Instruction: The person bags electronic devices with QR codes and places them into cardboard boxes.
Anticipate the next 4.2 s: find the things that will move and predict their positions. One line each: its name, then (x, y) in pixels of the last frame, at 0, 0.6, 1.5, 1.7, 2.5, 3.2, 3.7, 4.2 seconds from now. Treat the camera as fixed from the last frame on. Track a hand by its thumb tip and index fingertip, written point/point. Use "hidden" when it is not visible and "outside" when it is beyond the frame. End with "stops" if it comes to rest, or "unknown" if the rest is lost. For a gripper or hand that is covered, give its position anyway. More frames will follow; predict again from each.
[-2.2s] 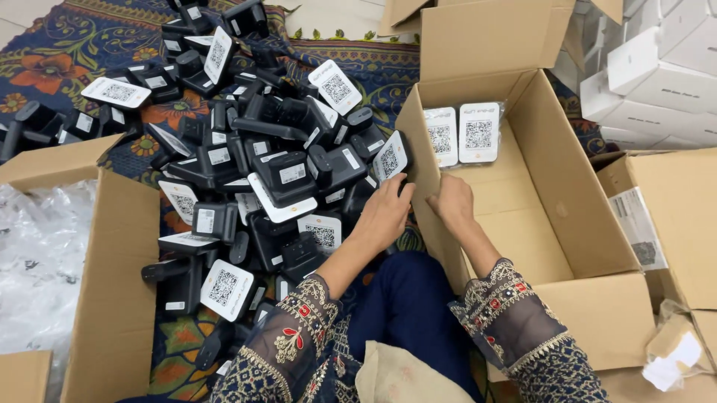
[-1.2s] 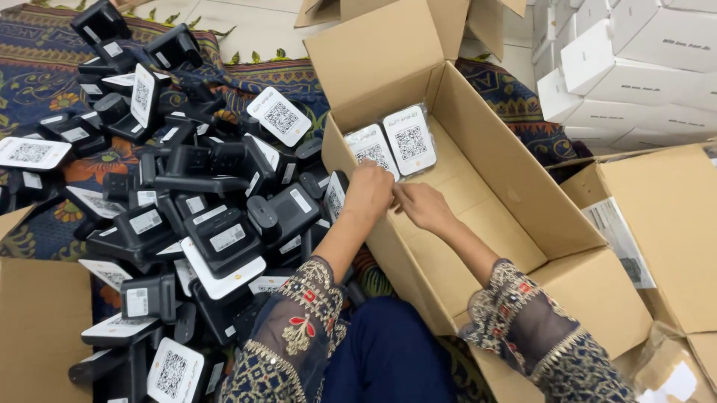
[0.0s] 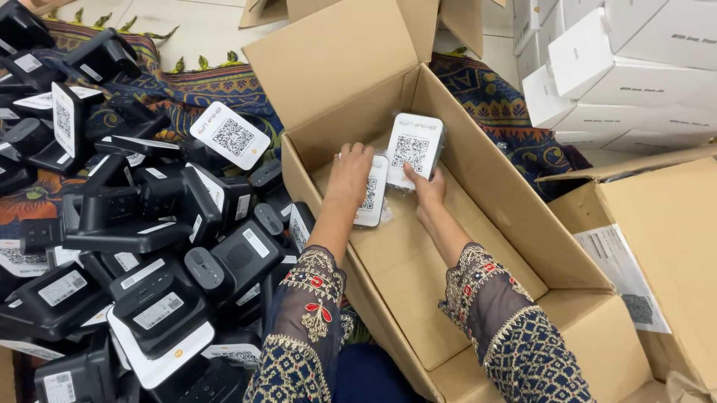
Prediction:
open brown cardboard packing box: (435, 229) (435, 229) (435, 229) (435, 229) (423, 212) (405, 191) (380, 160) (406, 193)
bagged QR code device: (364, 187) (367, 184) (343, 158) (342, 164) (295, 212) stops
bagged QR code device: (413, 151) (407, 145) (402, 135) (405, 136) (334, 122) stops
left hand: (356, 181)/(365, 154) (371, 206)/(353, 145) (360, 181)/(356, 128) (373, 165)/(362, 121) (327, 186)/(306, 184) (308, 204)/(281, 182) (313, 179)/(284, 164) (349, 218)/(319, 200)
right hand: (401, 168)/(414, 164) (403, 167)/(412, 162) (405, 160)/(398, 157) (403, 161)/(404, 160) (354, 263)/(347, 223) (365, 274)/(358, 232) (370, 229)/(391, 211) (409, 259)/(434, 249)

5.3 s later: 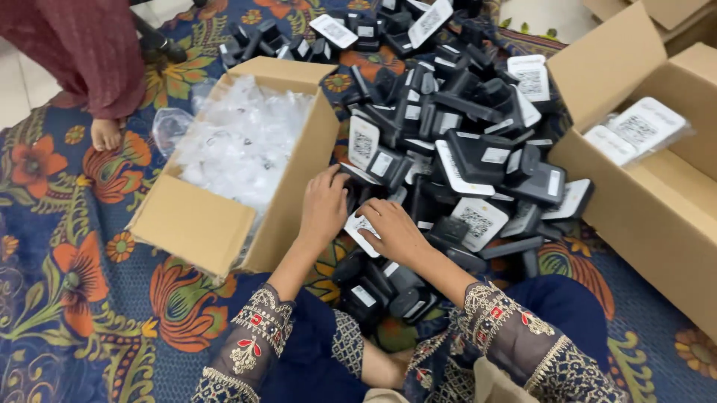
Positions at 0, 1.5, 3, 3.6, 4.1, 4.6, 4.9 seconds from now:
clear plastic bag: hidden (388, 207) (413, 199) (407, 208) (398, 202) (386, 200) (374, 198)
black device with white QR code face: (448, 232) (448, 232) hidden hidden hidden (458, 229) (465, 236)
left hand: (344, 192)/(346, 175) (367, 185)/(377, 166) (358, 187)/(355, 166) (359, 189)/(358, 163) (443, 235)/(428, 200) (417, 232)/(415, 211) (395, 215)/(395, 204)
right hand: (360, 232)/(359, 216) (435, 212)/(410, 227) (466, 221)/(497, 213) (460, 212)/(458, 188) (447, 218)/(440, 206) (462, 275)/(462, 245) (476, 240)/(487, 223)

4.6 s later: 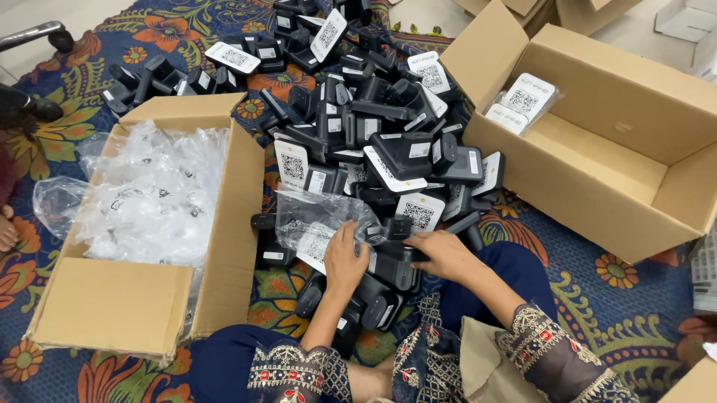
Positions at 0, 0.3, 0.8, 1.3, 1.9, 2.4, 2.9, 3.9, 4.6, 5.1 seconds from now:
clear plastic bag: (325, 221) (312, 222) (310, 225) (301, 242) (296, 247) (288, 259) (329, 248) (351, 238) (336, 230) (377, 233)
black device with white QR code face: (397, 228) (404, 234) (396, 221) (379, 212) (377, 222) (366, 256) (377, 221) (415, 222) (387, 245) (369, 232)
left hand: (362, 242)/(355, 224) (337, 233)/(334, 222) (337, 227)/(334, 219) (335, 225)/(333, 217) (338, 223)/(335, 214) (325, 220)/(324, 215) (384, 248)/(386, 230) (373, 202)/(370, 201) (401, 230)/(404, 220) (454, 269)/(463, 249)
right hand: (414, 270)/(406, 242) (415, 233)/(421, 215) (421, 208)/(406, 212) (406, 211)/(392, 212) (398, 228)/(391, 223) (388, 257)/(382, 238) (402, 242)/(395, 231) (438, 240)/(420, 225) (403, 255)/(392, 245) (411, 258)/(399, 246)

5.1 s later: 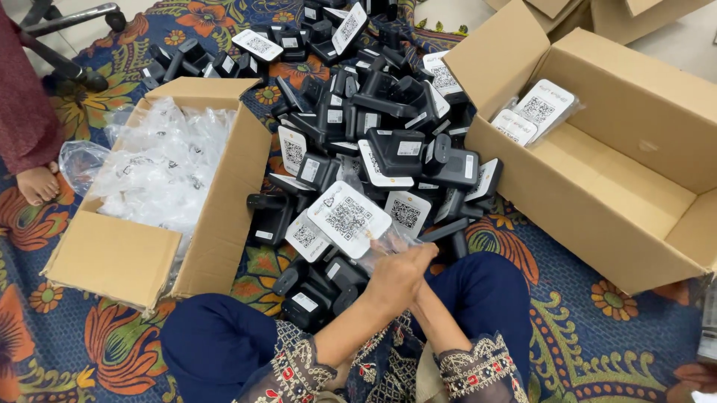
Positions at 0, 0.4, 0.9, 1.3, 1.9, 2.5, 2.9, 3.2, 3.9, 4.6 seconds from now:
clear plastic bag: (356, 222) (373, 224) (359, 239) (371, 239) (367, 246) (439, 141) (583, 144) (589, 155) (566, 166) (566, 142)
black device with white QR code face: (348, 219) (375, 226) (359, 246) (371, 245) (366, 251) (437, 143) (580, 147) (584, 157) (563, 165) (565, 142)
left hand: (420, 265)/(431, 247) (326, 189)/(334, 192) (337, 205)/(342, 207) (364, 263)/(358, 220) (360, 248)/(359, 228) (423, 132)/(425, 129) (559, 144)/(534, 121) (559, 158)/(554, 146) (556, 167)/(557, 152) (510, 143)/(528, 125)
right hand: (392, 251)/(383, 239) (365, 245)/(370, 219) (357, 222)/(357, 216) (366, 226)/(377, 210) (368, 221)/(362, 223) (506, 155)/(533, 142) (596, 145)/(593, 139) (607, 154)/(617, 142) (584, 161)/(592, 158) (522, 164)/(532, 141)

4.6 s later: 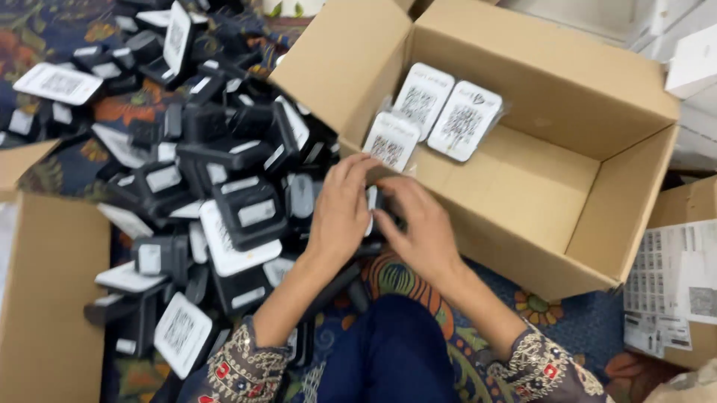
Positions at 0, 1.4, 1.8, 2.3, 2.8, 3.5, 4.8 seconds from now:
clear plastic bag: hidden hidden outside (204, 345) (201, 326) (185, 336) (179, 315)
black device with white labels: (269, 347) (269, 347) (269, 347) (269, 347) (269, 347) (269, 347) (244, 347)
left hand: (358, 189)/(373, 162) (17, 371)/(19, 373) outside (156, 339)/(184, 318) (120, 365)/(141, 312) (102, 377)/(93, 328) (143, 359)/(147, 347)
right hand: (378, 214)/(381, 183) outside outside/(36, 346) (247, 323)/(229, 315) (255, 315)/(251, 299) (275, 297)/(275, 279) (231, 371)/(236, 339)

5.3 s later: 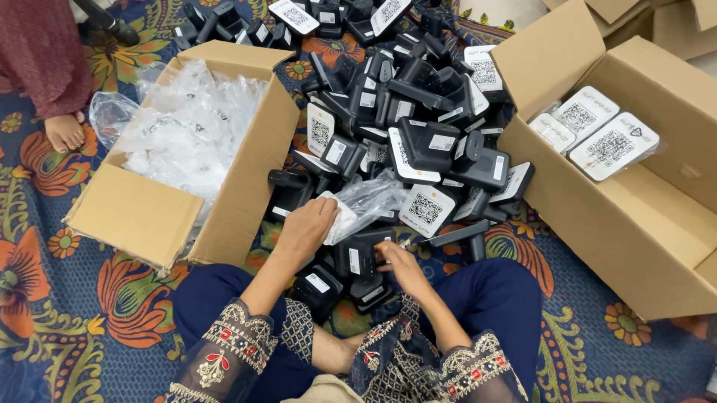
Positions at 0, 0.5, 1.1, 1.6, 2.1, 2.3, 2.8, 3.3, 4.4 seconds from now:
clear plastic bag: (365, 204) (312, 182) (335, 186) (321, 187) (326, 185) (329, 179) (378, 192) (392, 217) (391, 266)
black device with white labels: (363, 255) (373, 254) (380, 258) (379, 239) (393, 230) (391, 240) (383, 210) (388, 222) (401, 256)
left hand: (338, 212)/(331, 208) (262, 161)/(264, 165) (357, 191)/(348, 188) (359, 188)/(359, 186) (381, 204)/(385, 195) (392, 215)/(399, 205) (417, 268)/(435, 254) (437, 295)/(470, 281) (388, 261)/(387, 221)
right hand: (383, 249)/(380, 252) (379, 250)/(385, 237) (399, 253)/(402, 236) (397, 239)/(409, 228) (405, 232)/(415, 228) (394, 239)/(406, 233) (420, 237)/(415, 224) (419, 245)/(412, 233) (427, 237)/(412, 222)

